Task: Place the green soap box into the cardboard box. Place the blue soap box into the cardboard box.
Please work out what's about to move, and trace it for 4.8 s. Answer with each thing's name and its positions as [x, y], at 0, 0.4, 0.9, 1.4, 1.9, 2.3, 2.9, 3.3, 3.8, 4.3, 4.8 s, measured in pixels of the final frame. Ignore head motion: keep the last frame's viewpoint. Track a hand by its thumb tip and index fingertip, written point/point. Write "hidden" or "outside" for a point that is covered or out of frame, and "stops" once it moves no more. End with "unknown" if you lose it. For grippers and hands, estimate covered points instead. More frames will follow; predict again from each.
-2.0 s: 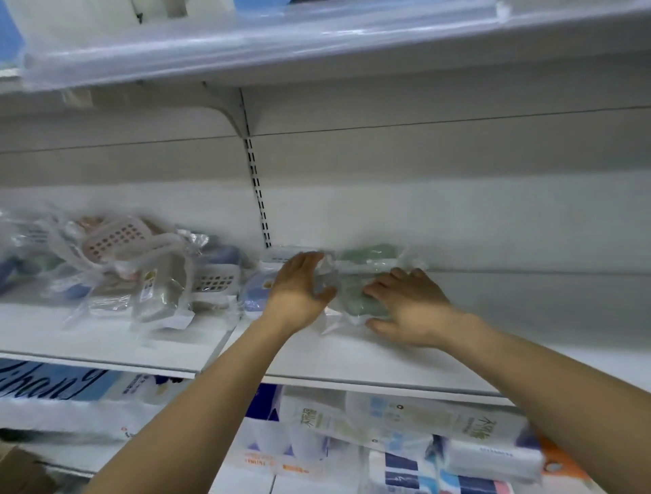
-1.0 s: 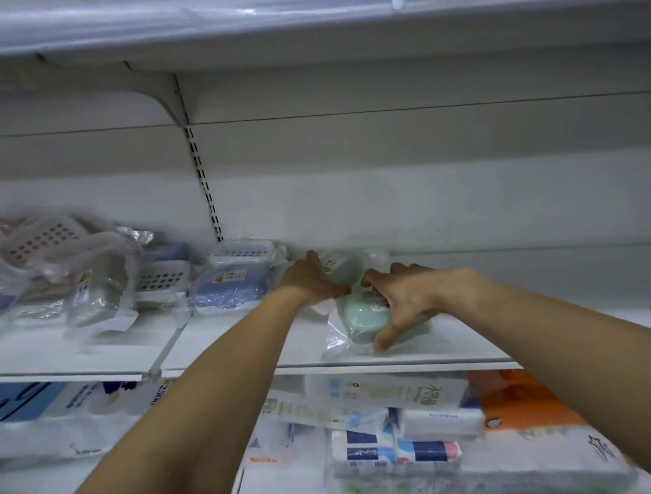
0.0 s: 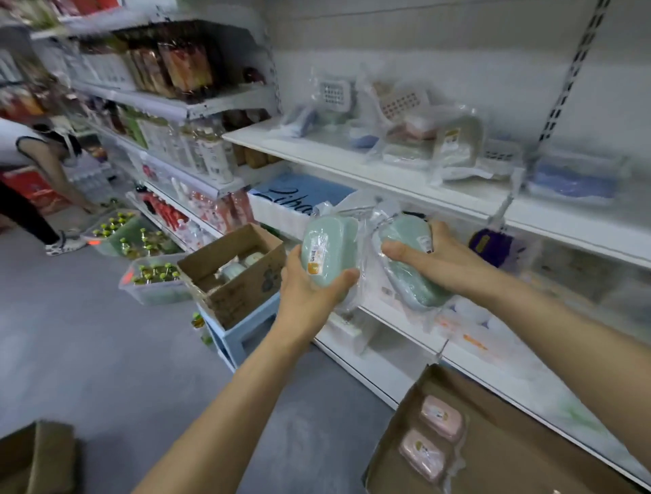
green soap box: [330, 250] [191, 246] [185, 239] [209, 275] [214, 289] [209, 268] [184, 229] [184, 229] hidden hidden hidden
green soap box: [412, 260] [265, 239] [228, 214] [233, 248] [230, 264] [218, 245] [221, 249] [221, 249] hidden hidden hidden
blue soap box: [297, 122] [297, 122] [297, 122] [297, 122] [297, 122] [297, 122] [297, 122] [297, 122] [301, 110] [285, 100] [261, 121]
blue soap box: [364, 135] [364, 135] [364, 135] [364, 135] [364, 135] [364, 135] [364, 135] [364, 135] [349, 128] [322, 106] [318, 133]
left hand: [355, 270]/[310, 240] [205, 254]/[181, 249] [197, 233]/[178, 243] [214, 263]/[194, 281] [221, 280]/[203, 285] [207, 242]/[202, 245] [188, 171]/[191, 163] [243, 142]/[248, 131] [310, 121]/[292, 105] [281, 97]/[290, 103] [260, 123]/[264, 125]
right hand: [383, 239]/[417, 223] [240, 231]/[275, 216] [209, 204]/[242, 207] [217, 244]/[244, 240] [230, 263]/[239, 251] [222, 239]/[229, 235] [215, 176]/[219, 169] [278, 152]/[281, 142] [339, 134]/[352, 116] [332, 100]/[328, 101] [325, 108]/[328, 122]

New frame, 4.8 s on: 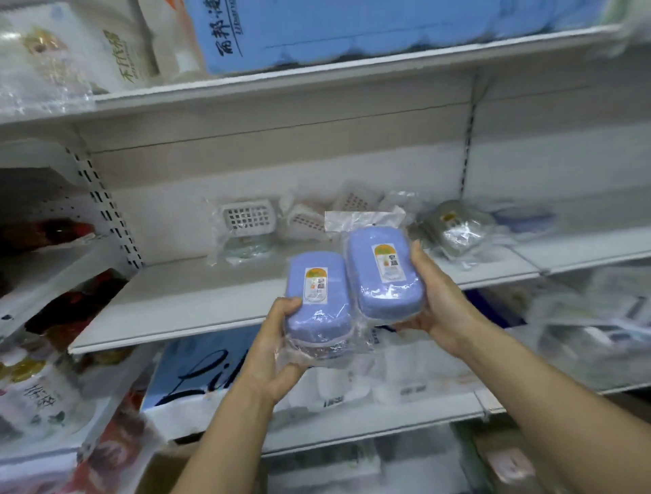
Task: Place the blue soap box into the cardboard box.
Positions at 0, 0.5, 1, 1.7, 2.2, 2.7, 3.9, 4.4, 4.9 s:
blue soap box: [318, 297] outside outside outside outside outside stops
blue soap box: [384, 273] outside outside outside outside outside stops
left hand: [305, 302]/[324, 300] outside outside outside outside outside outside outside [630, 232]/[593, 215]
right hand: [411, 242]/[386, 255] outside outside outside outside outside outside outside outside/[646, 225]

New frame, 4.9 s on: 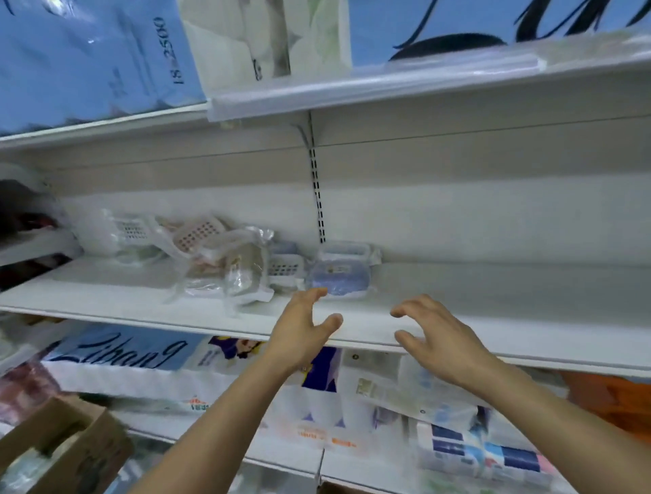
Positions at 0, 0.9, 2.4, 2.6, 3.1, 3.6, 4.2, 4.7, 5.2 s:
blue soap box: [340, 277] [343, 284] [476, 414] [576, 487] outside outside outside outside outside
blue soap box: [345, 253] [347, 255] [580, 408] outside outside outside outside outside outside
left hand: [339, 313]/[327, 286] [350, 295]/[327, 279] [524, 456]/[471, 418] outside/[580, 492] outside outside outside outside outside/[270, 476]
right hand: [397, 329]/[390, 310] [373, 261]/[370, 252] outside/[626, 415] outside outside outside outside outside outside/[391, 452]

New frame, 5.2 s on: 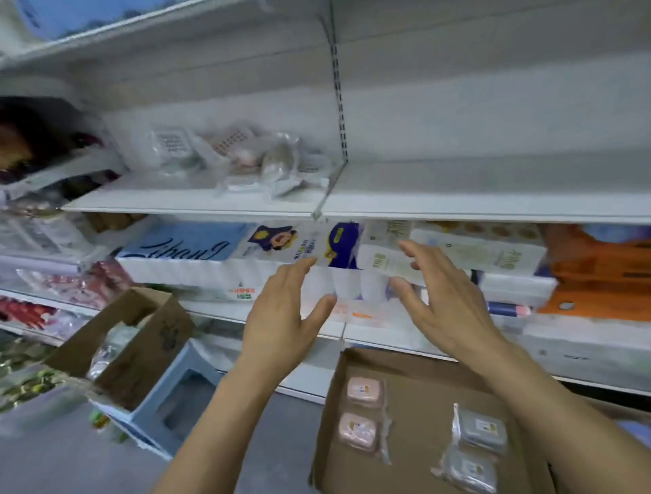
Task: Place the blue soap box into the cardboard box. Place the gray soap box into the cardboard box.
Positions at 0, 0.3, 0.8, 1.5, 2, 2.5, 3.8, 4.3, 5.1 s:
gray soap box: [244, 180] [244, 180] [244, 180] [250, 183] [227, 186] [237, 243] [451, 416] [487, 426] [470, 410]
gray soap box: [278, 165] [278, 165] [278, 165] [277, 165] [260, 170] [275, 247] outside [477, 460] [462, 436]
left hand: [333, 296]/[316, 256] [234, 268]/[224, 230] [215, 195]/[208, 174] [244, 179]/[233, 168] [219, 195]/[222, 184] [224, 254]/[235, 237] [454, 428]/[439, 403] [469, 435]/[482, 405] [437, 380]/[445, 369]
right hand: [394, 279]/[396, 241] [297, 251]/[293, 224] [261, 189]/[269, 166] [264, 187]/[279, 147] [248, 194]/[263, 151] [256, 263]/[283, 224] [473, 465]/outside [468, 436]/[497, 475] [451, 410]/[464, 403]

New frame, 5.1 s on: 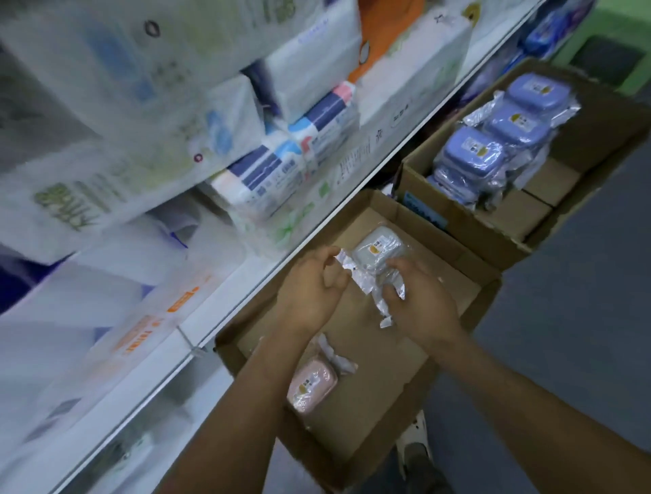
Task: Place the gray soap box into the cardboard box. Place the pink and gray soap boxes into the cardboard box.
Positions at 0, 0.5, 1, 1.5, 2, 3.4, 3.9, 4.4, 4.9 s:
pink soap box: hidden hidden hidden hidden hidden [226, 373] [318, 388] [329, 382] [307, 387]
gray soap box: hidden hidden hidden hidden hidden [352, 229] [412, 329] [423, 325] [429, 321]
left hand: [346, 271]/[339, 248] outside unknown
right hand: [389, 283]/[388, 260] outside unknown

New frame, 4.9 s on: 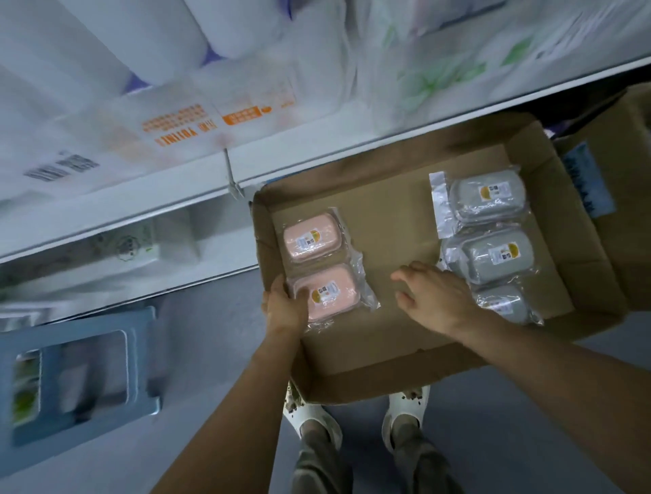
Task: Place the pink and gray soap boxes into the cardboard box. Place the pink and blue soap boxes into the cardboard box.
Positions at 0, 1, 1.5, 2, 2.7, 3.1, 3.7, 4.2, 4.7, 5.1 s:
pink soap box: hidden hidden hidden hidden hidden hidden hidden [263, 286] [312, 243] [318, 227]
blue soap box: hidden hidden hidden hidden hidden hidden hidden [429, 277] [413, 282] [421, 252]

